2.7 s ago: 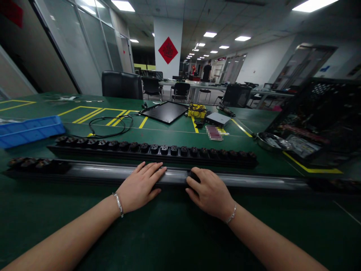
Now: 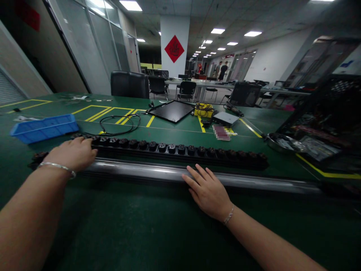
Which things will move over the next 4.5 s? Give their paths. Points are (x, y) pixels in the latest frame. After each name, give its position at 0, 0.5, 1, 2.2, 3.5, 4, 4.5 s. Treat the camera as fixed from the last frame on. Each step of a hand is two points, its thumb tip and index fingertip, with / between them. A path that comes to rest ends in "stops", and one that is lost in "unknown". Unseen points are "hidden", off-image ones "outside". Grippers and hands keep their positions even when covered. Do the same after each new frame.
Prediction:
black socket module: hidden hidden (97, 164) (184, 172) hidden hidden hidden

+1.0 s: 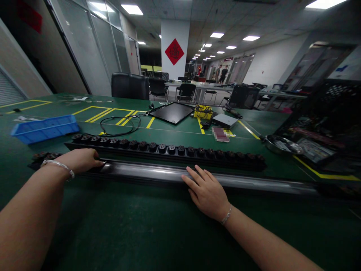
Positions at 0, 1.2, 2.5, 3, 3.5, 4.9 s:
black socket module: (97, 164) (184, 173) hidden hidden hidden hidden
black socket module: hidden hidden hidden hidden (56, 158) (85, 161)
left hand: (102, 161)/(97, 161) (166, 186)/(172, 169) (164, 187)/(171, 168) (163, 187)/(171, 168) (167, 187)/(171, 168) (103, 154)/(84, 156)

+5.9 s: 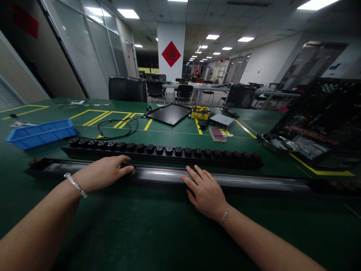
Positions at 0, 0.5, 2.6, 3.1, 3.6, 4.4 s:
black socket module: (124, 168) (155, 172) hidden (282, 182) hidden hidden
left hand: (134, 167)/(130, 162) (150, 183)/(151, 166) (173, 188)/(175, 167) (173, 188)/(174, 167) (174, 186)/(174, 166) (67, 147)/(50, 142)

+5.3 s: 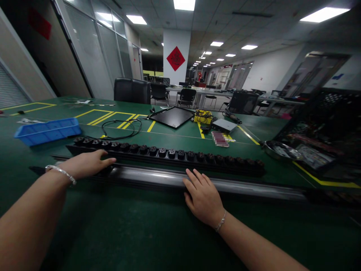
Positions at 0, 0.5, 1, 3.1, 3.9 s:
long black and silver channel rail: (204, 185) (204, 185) (204, 185) (204, 185) (164, 179)
black socket module: hidden (181, 177) (182, 177) (286, 190) hidden
right hand: (187, 192)/(182, 180) (188, 194)/(176, 180) (186, 195)/(177, 181) (282, 187)/(281, 194) (218, 197)/(213, 177)

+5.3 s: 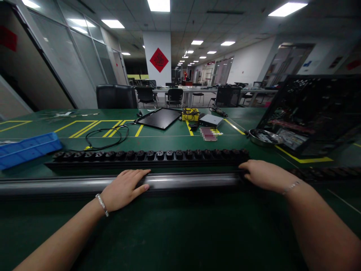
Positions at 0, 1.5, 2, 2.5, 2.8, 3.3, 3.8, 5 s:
black socket module: hidden (252, 176) (252, 176) (252, 176) (252, 175) (207, 177) (164, 178) hidden
black socket module: (244, 172) (92, 183) hidden hidden hidden hidden hidden hidden
left hand: (148, 185)/(150, 171) (107, 179)/(95, 187) unknown
right hand: (247, 174)/(237, 169) (191, 182)/(186, 173) unknown

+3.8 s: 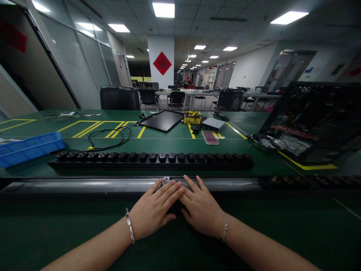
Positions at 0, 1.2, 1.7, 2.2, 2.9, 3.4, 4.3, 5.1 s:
black socket module: hidden hidden hidden hidden (263, 181) (239, 182) (176, 183) hidden
right hand: (182, 210)/(171, 191) (185, 208)/(171, 190) (184, 207)/(171, 190) (206, 191)/(199, 178) (262, 176)/(263, 175) (235, 177)/(238, 178) (191, 196)/(183, 189) (187, 198)/(184, 194)

